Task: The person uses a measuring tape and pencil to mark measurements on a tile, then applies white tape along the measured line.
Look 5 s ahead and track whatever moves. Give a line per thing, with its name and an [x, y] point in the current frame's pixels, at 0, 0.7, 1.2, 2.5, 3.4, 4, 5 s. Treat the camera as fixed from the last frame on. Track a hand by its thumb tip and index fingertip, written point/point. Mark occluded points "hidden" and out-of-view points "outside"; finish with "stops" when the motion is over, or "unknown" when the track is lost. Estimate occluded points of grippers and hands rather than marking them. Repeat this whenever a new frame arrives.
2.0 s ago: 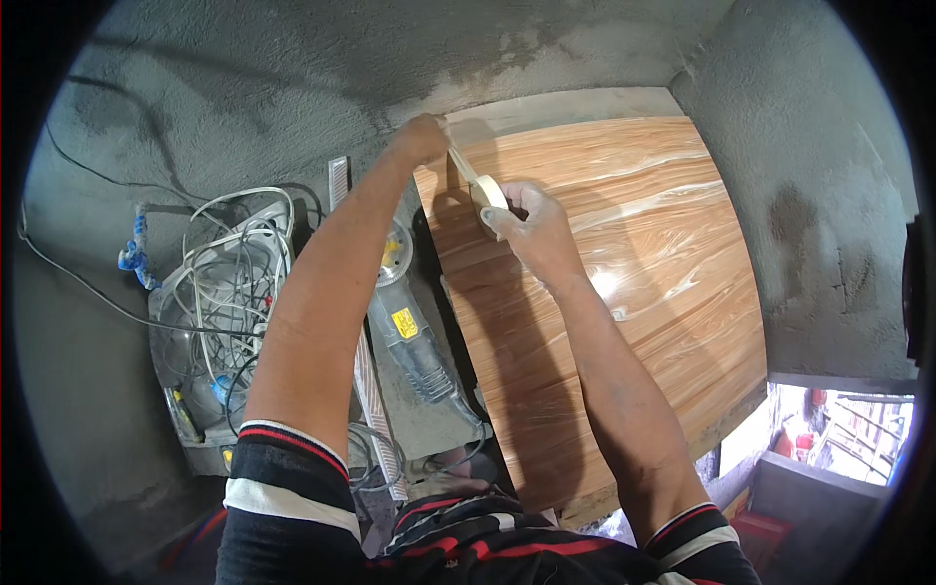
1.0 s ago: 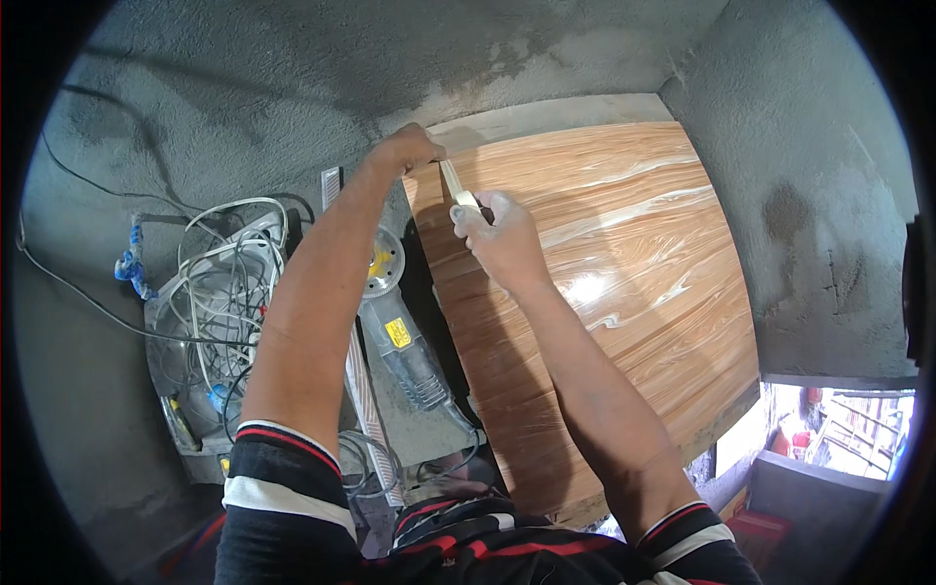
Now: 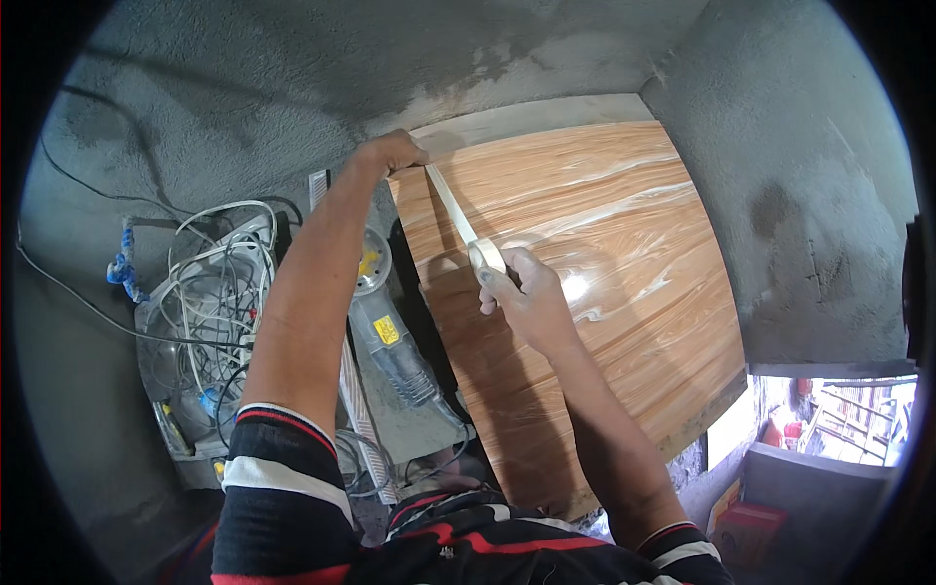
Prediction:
roll of white masking tape: [487, 263] [538, 372] [546, 423] [581, 503] [586, 500] [600, 518] [574, 523]
left hand: [431, 162]/[413, 158] [430, 158]/[413, 156] [432, 156]/[414, 157] [414, 147]/[403, 147] [473, 413]/[497, 366] [500, 502]/[503, 493] [519, 495]/[521, 481]
right hand: [479, 275]/[483, 275] [525, 367]/[529, 356] [543, 443]/[547, 422] [582, 510]/[583, 497] [601, 509]/[601, 496] [621, 521]/[612, 514] [574, 530]/[577, 508]

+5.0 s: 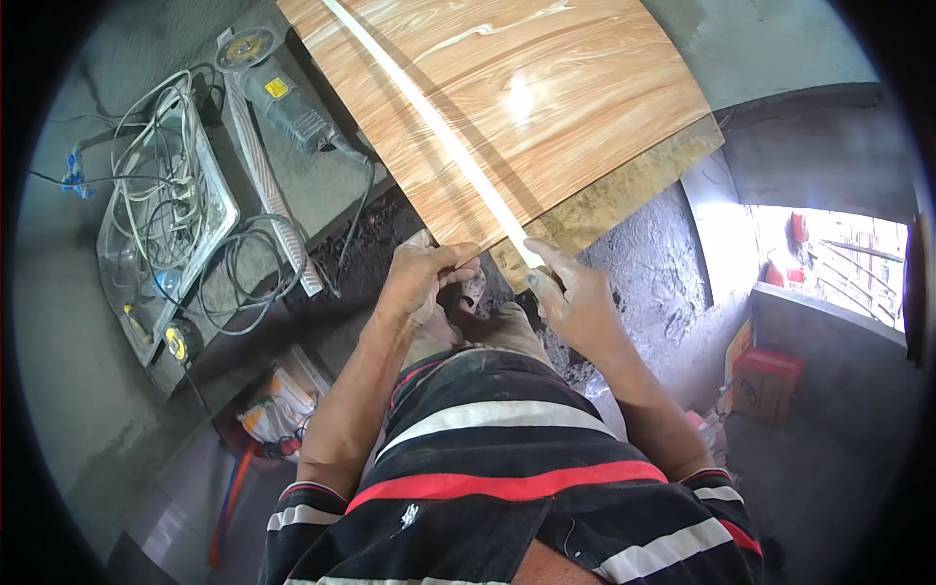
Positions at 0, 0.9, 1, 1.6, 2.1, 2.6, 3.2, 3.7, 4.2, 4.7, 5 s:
roll of white masking tape: [534, 263] [520, 277] [519, 277] [517, 273] [520, 280] [501, 285] [489, 281] [482, 280] [472, 283] [456, 289] [508, 331]
left hand: [460, 248]/[462, 236] [459, 249]/[462, 236] [459, 249]/[462, 236] [459, 248]/[461, 237] [464, 247]/[468, 240] [466, 230]/[463, 231] [463, 227]/[465, 232] [471, 218]/[470, 235] [467, 219]/[470, 241] [473, 220]/[472, 240] [477, 223]/[473, 241]
right hand: [536, 273]/[532, 241] [530, 275]/[512, 251] [529, 275]/[511, 251] [526, 269]/[509, 245] [527, 270]/[509, 249] [510, 257]/[494, 251] [504, 240]/[490, 248] [503, 239]/[486, 240] [490, 240]/[474, 245] [465, 247]/[455, 245] [525, 286]/[501, 292]

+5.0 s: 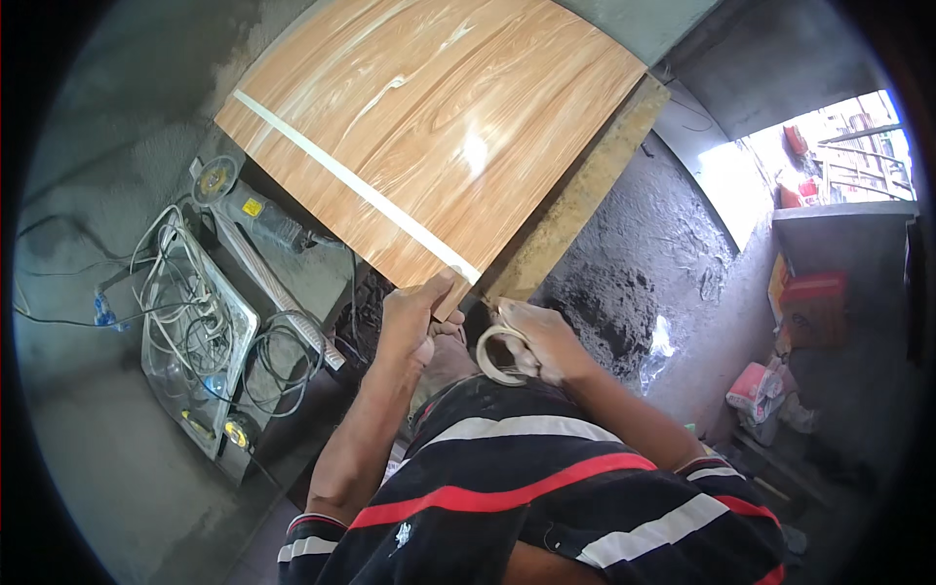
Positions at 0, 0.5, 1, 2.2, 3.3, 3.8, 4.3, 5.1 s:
roll of white masking tape: [506, 355] [498, 334] [526, 284] hidden hidden hidden hidden hidden
left hand: [448, 272]/[454, 286] [441, 260]/[453, 280] [442, 260]/[453, 275] [170, 371]/[171, 371] [252, 442]/[242, 440] [331, 484]/[325, 485] [311, 423]/[302, 414] [439, 278]/[434, 277]
right hand: [508, 312]/[492, 323] [493, 332]/[484, 271] [506, 258]/[494, 240] [300, 240]/[314, 216] [321, 168]/[307, 138] [258, 120]/[255, 99] [306, 156]/[294, 134] [445, 214]/[428, 171]

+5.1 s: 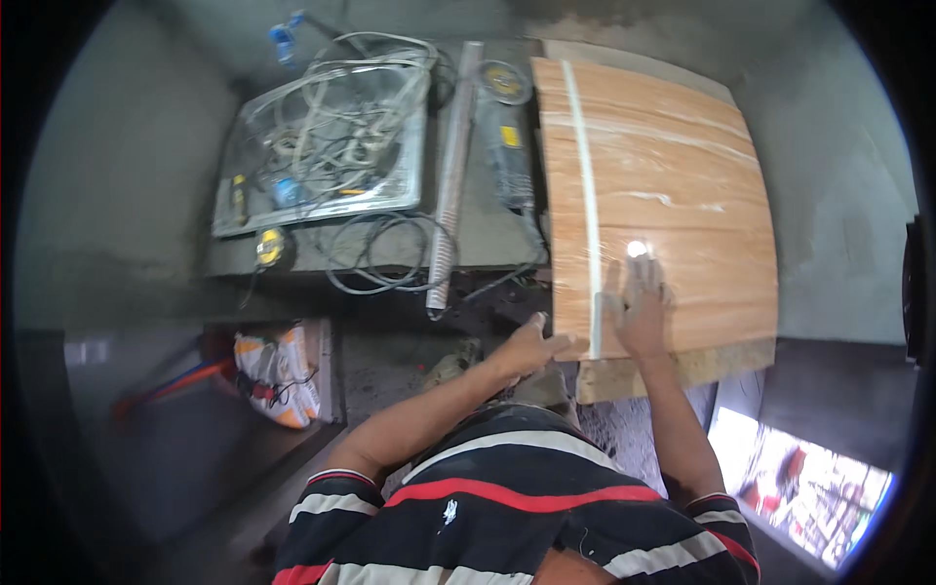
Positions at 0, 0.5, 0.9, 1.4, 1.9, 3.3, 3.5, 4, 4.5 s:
yellow and black tape measure: [272, 249] [272, 249] [272, 249] [272, 249] [272, 249] [231, 288] [390, 314] [545, 337] [539, 353]
yellow pencil: [351, 192] [351, 192] [351, 192] hidden hidden [697, 297] [550, 293] [711, 316] [776, 310]
left hand: [566, 331]/[551, 323] [434, 349]/[427, 335] [399, 295]/[402, 284] [344, 190]/[348, 188] [337, 188]/[335, 188] [228, 272]/[235, 254] [394, 330]/[417, 288] [584, 367]/[582, 313] [579, 371]/[573, 342]
right hand: [610, 297]/[630, 262] [596, 221]/[605, 196] [499, 197]/[496, 188] [576, 216]/[569, 210] [679, 270]/[670, 261] [667, 306]/[650, 304] [571, 322]/[560, 317] [717, 342]/[713, 340] [768, 323]/[766, 329]

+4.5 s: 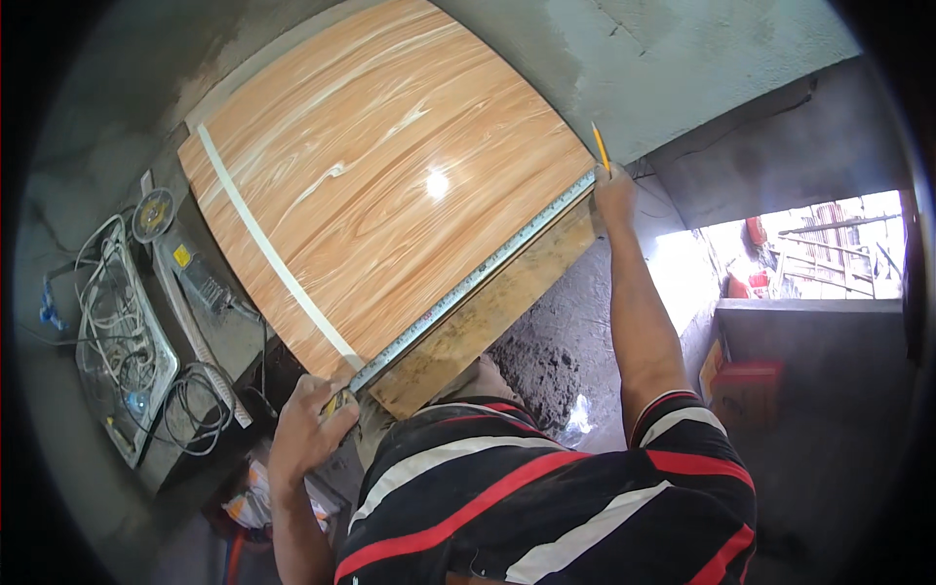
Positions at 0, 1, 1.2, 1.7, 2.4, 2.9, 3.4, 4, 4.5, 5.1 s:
yellow and black tape measure: [336, 402] [330, 406] [329, 407] [329, 408] [327, 406] [327, 406] [327, 406] [326, 406] [292, 383] [141, 181]
yellow pencil: [601, 149] [462, 250] [375, 244] [399, 283] [421, 300] [416, 308] [417, 309] [418, 310] [515, 231] [495, 220]
right hand: [603, 167]/[608, 173] [459, 234]/[447, 222] [388, 283]/[379, 242] [359, 304]/[344, 290] [373, 347]/[380, 340] [377, 352]/[381, 344] unknown

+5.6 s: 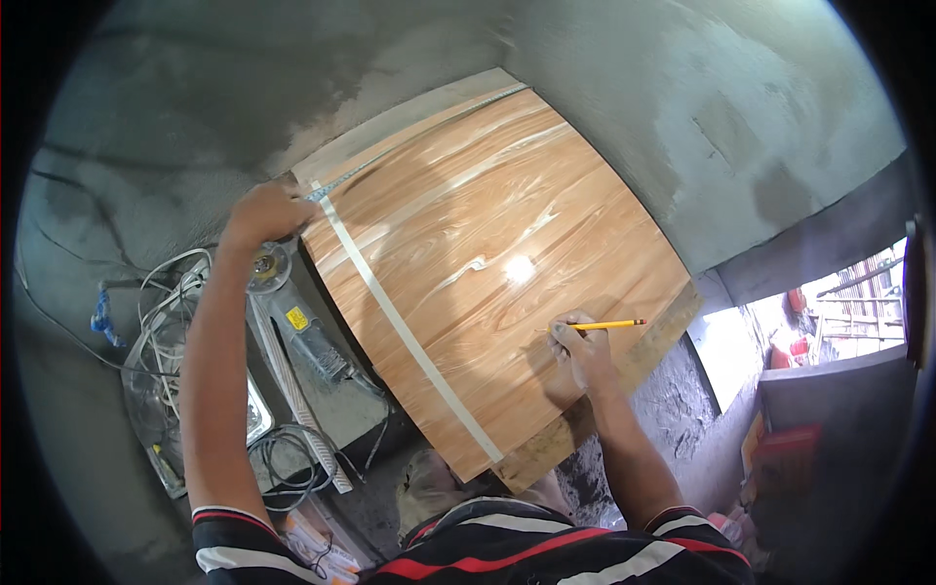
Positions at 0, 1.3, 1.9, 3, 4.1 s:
yellow and black tape measure: [290, 209] [273, 214] [272, 216] [260, 235] [260, 235]
yellow pencil: [601, 325] [337, 136] [340, 132] [334, 138] [335, 142]
left hand: [310, 206]/[301, 207] [301, 199]/[289, 208] [298, 199]/[300, 199] [276, 219]/[282, 215] [278, 220]/[283, 216]
right hand: [556, 323]/[553, 326] [319, 165]/[337, 169] [323, 169]/[331, 172] [319, 176]/[331, 179] [320, 176]/[338, 177]

